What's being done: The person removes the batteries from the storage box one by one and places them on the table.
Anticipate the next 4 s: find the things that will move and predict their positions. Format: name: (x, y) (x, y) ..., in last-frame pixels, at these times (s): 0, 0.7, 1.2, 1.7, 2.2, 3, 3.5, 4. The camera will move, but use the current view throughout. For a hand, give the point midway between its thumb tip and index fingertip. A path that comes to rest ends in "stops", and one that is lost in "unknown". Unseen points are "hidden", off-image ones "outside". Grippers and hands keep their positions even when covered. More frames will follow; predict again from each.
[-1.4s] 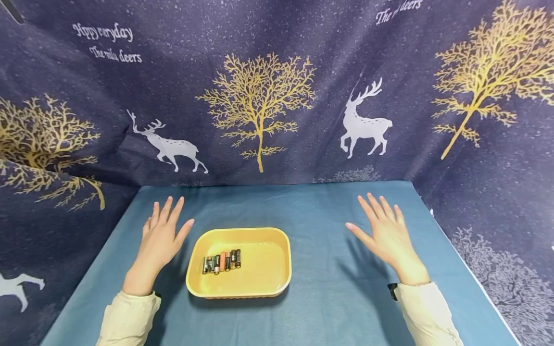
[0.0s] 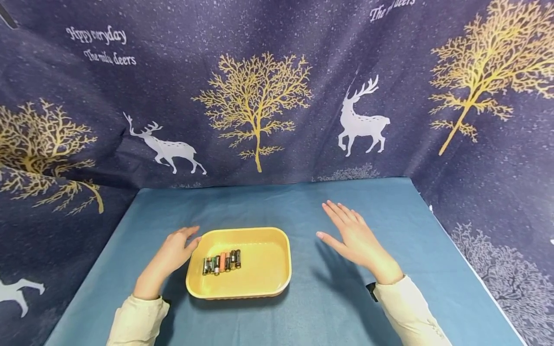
right hand: (320, 220) (311, 228) (295, 224) (273, 221) (248, 224) (227, 239) (228, 252) (232, 261)

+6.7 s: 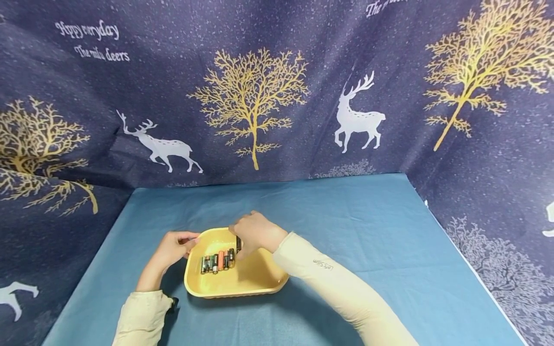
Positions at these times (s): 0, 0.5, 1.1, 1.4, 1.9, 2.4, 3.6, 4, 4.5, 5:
black battery: (239, 243) (252, 236) (265, 234) (275, 232) (289, 232) (299, 239) (300, 250) stops
right hand: (233, 247) (247, 239) (261, 238) (271, 236) (287, 236) (297, 242) (299, 254) (299, 253) (300, 251) (290, 237)

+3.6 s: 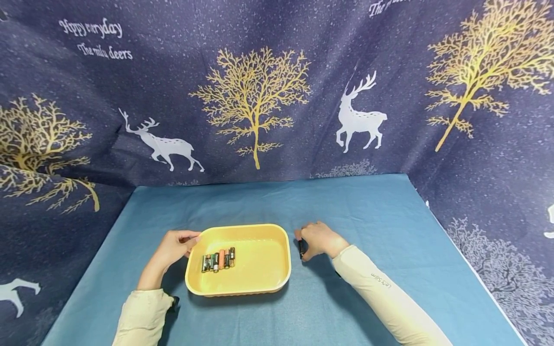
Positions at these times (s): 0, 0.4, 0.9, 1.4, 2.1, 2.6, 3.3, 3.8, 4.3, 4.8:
right hand: (300, 253) (300, 253) (301, 250) (291, 237) (266, 228) (247, 230) (228, 249) (228, 256) (230, 262) (228, 262)

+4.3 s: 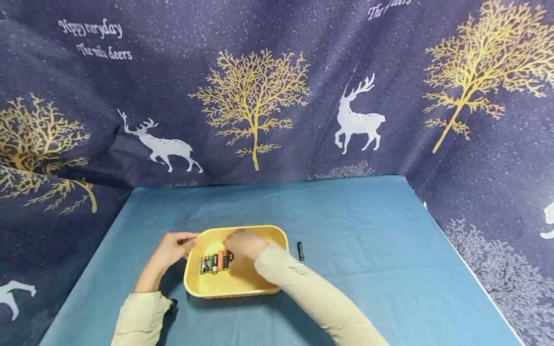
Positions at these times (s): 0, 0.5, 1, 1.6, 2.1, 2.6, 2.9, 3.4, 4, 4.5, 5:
black and gold battery: (231, 257) (231, 257) (231, 259) (232, 259) (230, 256) (236, 250) (243, 245) (257, 237) (275, 228) (295, 230) (303, 237)
right hand: (229, 263) (227, 264) (229, 265) (230, 264) (226, 259) (232, 253) (237, 247) (253, 241) (272, 233) (292, 236) (302, 244)

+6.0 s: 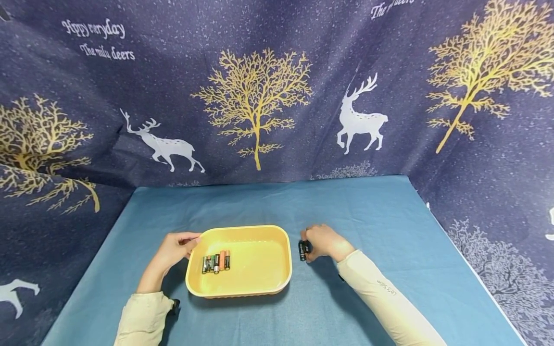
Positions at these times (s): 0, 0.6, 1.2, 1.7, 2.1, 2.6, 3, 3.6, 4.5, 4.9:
right hand: (306, 254) (306, 253) (291, 238) (270, 230) (251, 229) (228, 241) (222, 252) (228, 263) stops

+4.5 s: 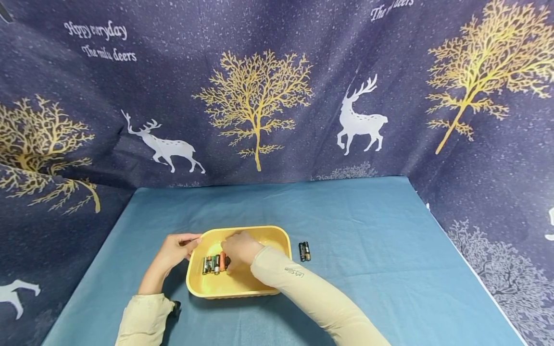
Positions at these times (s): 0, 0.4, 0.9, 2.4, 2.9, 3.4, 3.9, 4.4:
black battery with copper top: (228, 261) (228, 261) (230, 261) (248, 244) (264, 234) (279, 228) (290, 228) (309, 237)
right hand: (226, 266) (226, 266) (228, 269) (247, 249) (263, 240) (277, 234) (289, 235) (308, 241)

